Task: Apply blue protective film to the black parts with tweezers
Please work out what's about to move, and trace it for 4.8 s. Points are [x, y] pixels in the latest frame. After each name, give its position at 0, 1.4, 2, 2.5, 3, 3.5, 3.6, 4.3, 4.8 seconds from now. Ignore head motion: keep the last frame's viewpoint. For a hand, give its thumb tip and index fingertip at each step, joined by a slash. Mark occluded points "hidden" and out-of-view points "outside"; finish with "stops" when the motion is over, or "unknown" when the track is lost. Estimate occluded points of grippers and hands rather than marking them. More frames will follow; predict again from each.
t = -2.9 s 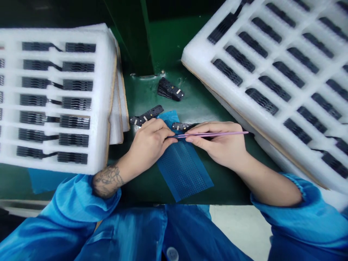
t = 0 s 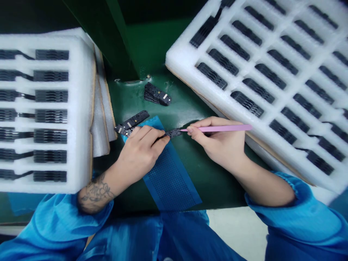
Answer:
pink tweezers: [216, 128] [216, 130] [215, 131] [191, 141] [199, 141] [205, 139] [207, 137] [191, 160] [183, 157]
flat black part: [172, 133] [172, 133] [172, 132] [170, 140] [173, 143] [180, 143] [180, 139] [160, 167] [163, 159]
bunch of flat black parts: [133, 123] [133, 123] [133, 123] [133, 123] [140, 138] [150, 145] [149, 148] [154, 151] [161, 156]
left hand: [164, 143]/[168, 140] [165, 142]/[169, 138] [168, 143]/[176, 130] [157, 144]/[163, 133] [134, 150]/[138, 139] [146, 148]/[145, 145] [143, 148]/[144, 146] [152, 153]/[155, 143] [159, 166]/[162, 153]
right hand: [187, 129]/[189, 130] [187, 129]/[189, 130] [187, 129]/[189, 130] [178, 144]/[178, 141] [185, 143]/[183, 140] [191, 140]/[190, 143] [193, 137]/[194, 140] [176, 162]/[178, 167] [172, 162]/[170, 161]

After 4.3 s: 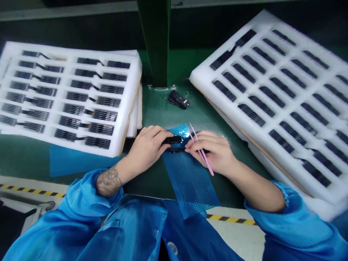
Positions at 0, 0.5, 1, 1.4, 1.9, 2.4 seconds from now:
pink tweezers: [201, 150] [194, 148] [195, 153] [190, 146] [179, 140] [179, 138]
flat black part: [177, 149] [179, 146] [178, 149] [8, 63] [40, 59] [54, 63]
bunch of flat black parts: [171, 140] [178, 144] [176, 149] [12, 64] [42, 60] [55, 63]
left hand: [168, 143]/[172, 136] [173, 154]/[177, 143] [172, 158]/[176, 152] [11, 77]/[15, 66] [31, 57]/[43, 53] [46, 60]/[55, 62]
right hand: [188, 151]/[190, 154] [184, 152]/[184, 150] [182, 157]/[184, 153] [179, 153]/[180, 144] [167, 143]/[170, 136] [167, 141]/[169, 134]

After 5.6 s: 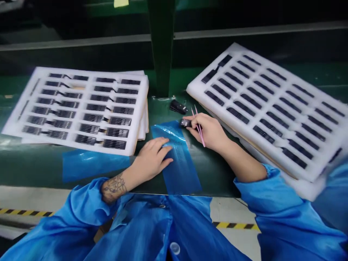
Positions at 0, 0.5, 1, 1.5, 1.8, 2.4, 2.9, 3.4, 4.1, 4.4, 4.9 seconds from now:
pink tweezers: [199, 128] [191, 128] [196, 130] [202, 140] [195, 140] [198, 133] [198, 132] [200, 131] [200, 131] [201, 130] [215, 123]
blue protective film sheet: [177, 158] [186, 162] [186, 165] [187, 165] [186, 165] [186, 162] [187, 163] [187, 164] [187, 163] [187, 163] [191, 158]
small stack of flat black parts: [186, 123] [179, 126] [179, 128] [180, 125] stops
left hand: [170, 158]/[170, 146] [175, 152]/[175, 143] [172, 146]/[169, 134] [172, 146]/[168, 132] [172, 145]/[169, 133] [172, 143]/[170, 138] [173, 142]/[173, 137] [174, 141]/[174, 139] [174, 141]/[174, 140] [174, 141]/[174, 140] [175, 137]/[178, 127]
right hand: [188, 128]/[193, 131] [181, 129]/[186, 131] [184, 136]/[188, 134] [183, 141]/[179, 141] [184, 147]/[182, 140] [185, 142]/[185, 134] [185, 140]/[185, 136] [183, 138]/[186, 133] [184, 137]/[186, 134] [185, 135]/[187, 134] [195, 125]/[198, 125]

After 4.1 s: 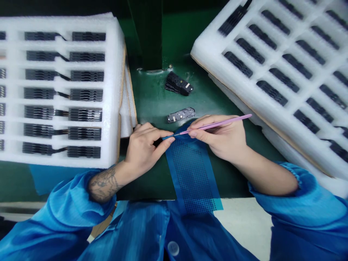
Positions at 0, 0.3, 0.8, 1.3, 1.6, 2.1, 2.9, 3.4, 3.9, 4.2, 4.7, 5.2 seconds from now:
pink tweezers: [214, 125] [216, 124] [239, 111] [240, 105] [238, 102] [237, 101] [248, 111] [231, 113] [222, 127] [217, 123] [215, 122] [213, 123]
blue protective film sheet: [192, 169] [192, 169] [197, 162] [197, 162] [197, 162] [197, 162] [197, 162] [197, 162] [195, 164] stops
flat black part: hidden hidden [184, 112] [187, 111] [187, 112] [188, 111] [188, 113] [208, 103] stops
flat black part: hidden hidden hidden hidden hidden hidden hidden [182, 110] [181, 114] [182, 116] stops
left hand: [173, 138]/[173, 135] [173, 138]/[173, 135] [174, 131]/[178, 117] [178, 121]/[182, 115] [178, 121]/[181, 116] [178, 122]/[182, 116] [178, 123]/[183, 117] [173, 121]/[178, 118] [176, 133]/[178, 126] stops
right hand: [187, 134]/[191, 130] [189, 131]/[193, 129] [205, 113]/[209, 113] [206, 104]/[212, 106] [206, 102]/[210, 104] [204, 102]/[209, 104] [214, 107]/[214, 99] [214, 115]/[210, 114] [195, 135]/[190, 125] [190, 131]/[190, 125] [185, 128]/[186, 124] [184, 128]/[185, 126]

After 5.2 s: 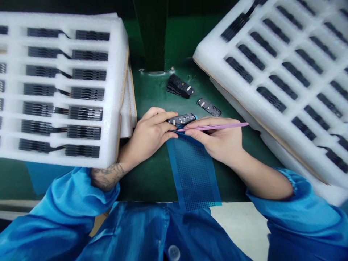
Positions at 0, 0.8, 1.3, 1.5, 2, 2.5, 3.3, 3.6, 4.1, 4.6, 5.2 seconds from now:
pink tweezers: [213, 127] [240, 107] [243, 110] [237, 110] [236, 112] [239, 113] [202, 136] [219, 114] [207, 136] [213, 138] [266, 118]
blue protective film sheet: [193, 167] [205, 159] [205, 159] [205, 159] [205, 159] [205, 159] [205, 159] [205, 159] [204, 167] [214, 163] [217, 163]
small stack of flat black parts: [182, 120] [184, 113] [185, 121] [186, 121] [186, 121] [189, 121] [178, 126] [171, 110] [176, 110] [175, 124] [175, 124]
flat black part: [182, 119] [184, 113] [185, 121] [186, 121] [186, 120] [189, 121] [184, 127] [204, 101] [211, 103] stops
left hand: [178, 136]/[178, 129] [177, 123]/[179, 116] [179, 131]/[181, 128] [179, 131]/[181, 128] [179, 131]/[182, 127] [179, 130]/[181, 127] [179, 131]/[177, 132] [168, 119]/[174, 118] [179, 136]/[181, 119] [178, 133]/[179, 129] [179, 130]/[180, 127]
right hand: [184, 130]/[185, 128] [210, 105]/[212, 108] [212, 109]/[215, 110] [206, 111]/[209, 112] [203, 113]/[206, 113] [202, 113]/[206, 112] [194, 133]/[189, 135] [214, 112]/[210, 110] [191, 148]/[196, 137] [201, 138]/[200, 141] [255, 117]/[219, 102]

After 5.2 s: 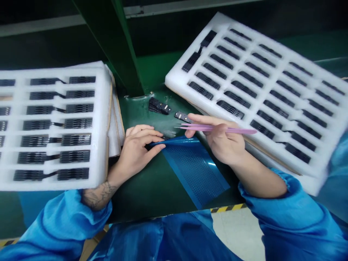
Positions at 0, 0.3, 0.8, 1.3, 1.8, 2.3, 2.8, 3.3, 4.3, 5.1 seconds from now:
pink tweezers: [216, 129] [203, 137] [204, 135] [198, 136] [198, 136] [199, 135] [207, 125] [208, 126] [206, 126] [204, 127]
blue protective film sheet: [195, 170] [195, 173] [193, 174] [191, 175] [191, 175] [191, 175] [192, 179] stops
small stack of flat black parts: [158, 138] [158, 138] [158, 138] [158, 138] [158, 138] [158, 138] [158, 138] [165, 137] [167, 142] [167, 141]
left hand: [163, 144]/[163, 141] [164, 146]/[166, 143] [165, 147]/[165, 146] [165, 147]/[165, 146] [165, 147]/[165, 146] [165, 147]/[164, 145] [163, 164]/[165, 155] [155, 144]/[159, 138] [161, 152]/[166, 147] [161, 152]/[166, 147]
right hand: [207, 130]/[185, 119] [182, 145]/[176, 136] [182, 142]/[183, 137] [178, 146]/[178, 138] [176, 146]/[176, 141] [177, 143]/[179, 141] [182, 132]/[185, 130] [183, 132]/[187, 129] [180, 134]/[185, 133] [181, 135]/[184, 133]

